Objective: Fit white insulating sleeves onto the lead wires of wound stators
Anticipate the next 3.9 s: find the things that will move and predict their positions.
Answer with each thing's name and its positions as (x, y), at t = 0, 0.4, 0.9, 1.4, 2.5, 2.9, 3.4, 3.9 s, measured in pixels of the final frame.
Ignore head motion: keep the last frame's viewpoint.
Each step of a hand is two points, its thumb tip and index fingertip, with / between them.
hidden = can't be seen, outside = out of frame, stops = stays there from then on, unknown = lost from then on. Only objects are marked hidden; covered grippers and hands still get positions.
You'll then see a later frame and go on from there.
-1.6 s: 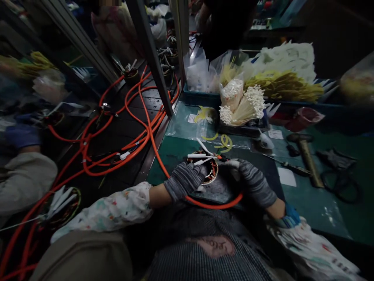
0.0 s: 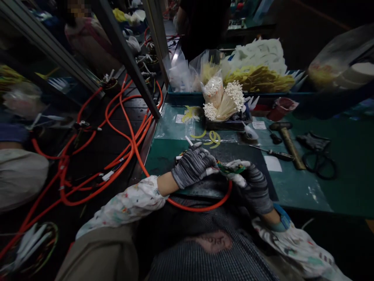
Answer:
wound stator with white sleeves and orange cable: (200, 165) (195, 168) (191, 166) (194, 167) (190, 168) (192, 176) (191, 176) (201, 179)
green curved circuit board: (227, 167) (222, 152) (211, 156) (215, 147) (191, 164) hidden hidden hidden
yellow curved insulating strip: (199, 136) (199, 136) (201, 136) (216, 144) hidden hidden hidden hidden
left hand: (217, 170)/(213, 165) (206, 159)/(209, 157) (196, 139)/(195, 137) (199, 151)/(205, 145) (192, 162)/(188, 154) (193, 174)/(183, 162) (188, 194)/(182, 162) (198, 191)/(193, 161)
right hand: (230, 171)/(232, 168) (228, 150)/(220, 149) (217, 150)/(208, 157) (214, 146)/(207, 144) (190, 169)/(185, 164) (188, 187)/(186, 183) (191, 189)/(185, 184) (199, 184)/(200, 164)

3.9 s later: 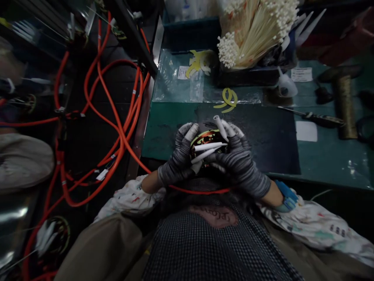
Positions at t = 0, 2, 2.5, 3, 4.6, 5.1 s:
wound stator with white sleeves and orange cable: (207, 148) hidden hidden (195, 129) (207, 130) (205, 131)
thin white cable tie: hidden hidden hidden hidden (226, 141) (208, 145)

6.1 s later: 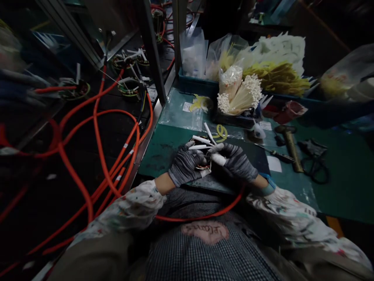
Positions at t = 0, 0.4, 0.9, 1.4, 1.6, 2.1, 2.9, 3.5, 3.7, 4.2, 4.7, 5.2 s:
green curved circuit board: hidden hidden (208, 160) (212, 161) (209, 162) (210, 155) (212, 154) (211, 154) (212, 153) (211, 155) (211, 153) (211, 151)
thin white cable tie: (210, 164) (214, 155) (217, 168) (224, 152) (224, 150) (220, 143) (221, 144) (219, 143) (219, 143) (219, 144) hidden hidden
thin white cable tie: hidden hidden hidden hidden hidden hidden (227, 115) (217, 162) (214, 176) (201, 170) (207, 167) (205, 167)
left hand: (210, 169)/(205, 165) (208, 167)/(206, 164) (208, 171)/(206, 163) (196, 172)/(200, 162) (197, 175)/(200, 164) (203, 171)/(201, 162) (203, 172)/(200, 163) (206, 172)/(200, 159) stops
right hand: (210, 157)/(208, 154) (209, 171)/(207, 170) (213, 135)/(209, 135) (199, 147)/(193, 141) (203, 139)/(198, 130) (230, 110)/(233, 108) (225, 114)/(230, 113) unknown

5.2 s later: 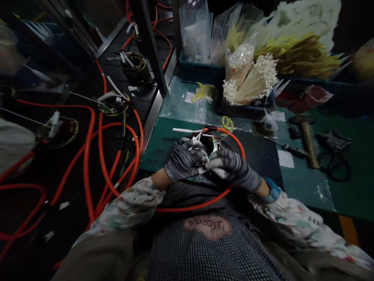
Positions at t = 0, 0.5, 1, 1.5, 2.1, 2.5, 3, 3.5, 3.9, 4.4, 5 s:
wound stator with white sleeves and orange cable: (206, 151) (199, 151) (203, 148) (208, 157) (213, 171) (219, 169) (229, 163) (235, 163) (233, 159) (229, 155) (236, 158)
green curved circuit board: (214, 146) (213, 149) (212, 151) (216, 163) hidden hidden hidden hidden hidden hidden hidden
thin white cable tie: hidden hidden (221, 135) (229, 165) hidden hidden hidden hidden (253, 172) (246, 174) (249, 179)
thin white cable tie: (207, 162) (208, 170) (208, 178) (208, 186) (212, 196) (218, 196) (227, 192) (239, 186) (234, 185) (221, 180) (233, 183)
small white glue bottle: (269, 123) (269, 123) (244, 152) (219, 180) (221, 183) (237, 181) (248, 175) (251, 168) (284, 166) (282, 127) (273, 127)
left hand: (208, 166)/(204, 158) (208, 167)/(203, 161) (205, 140)/(202, 136) (202, 150)/(205, 137) (204, 173)/(213, 163) (220, 169)/(230, 158) (242, 154)/(244, 147) (250, 143)/(242, 142) (244, 147)/(242, 143) (234, 153)/(240, 146) (247, 143)/(253, 137)
right hand: (208, 167)/(205, 165) (207, 148)/(204, 149) unknown

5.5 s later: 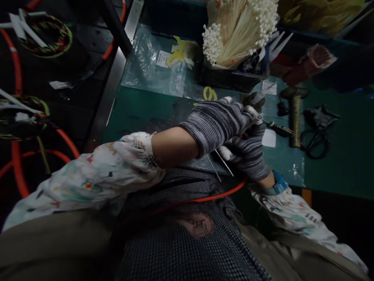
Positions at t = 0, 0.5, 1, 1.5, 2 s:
wound stator with white sleeves and orange cable: (225, 140) (226, 139) (211, 138) (205, 139) (202, 140)
right hand: (219, 144)/(217, 134) (220, 143)/(223, 131) (223, 153)/(224, 147) (201, 157)/(197, 158) (201, 158)/(197, 153)

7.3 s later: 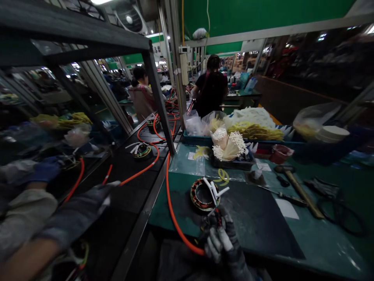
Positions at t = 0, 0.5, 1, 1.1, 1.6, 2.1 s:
wound stator with white sleeves and orange cable: (205, 194) (205, 195) (205, 195) (205, 196) (202, 204) (201, 202)
right hand: (218, 230)/(202, 221) (231, 220)/(219, 209) (231, 219)/(221, 209) (232, 217)/(224, 206) (229, 195)/(223, 191) (228, 227)/(228, 208)

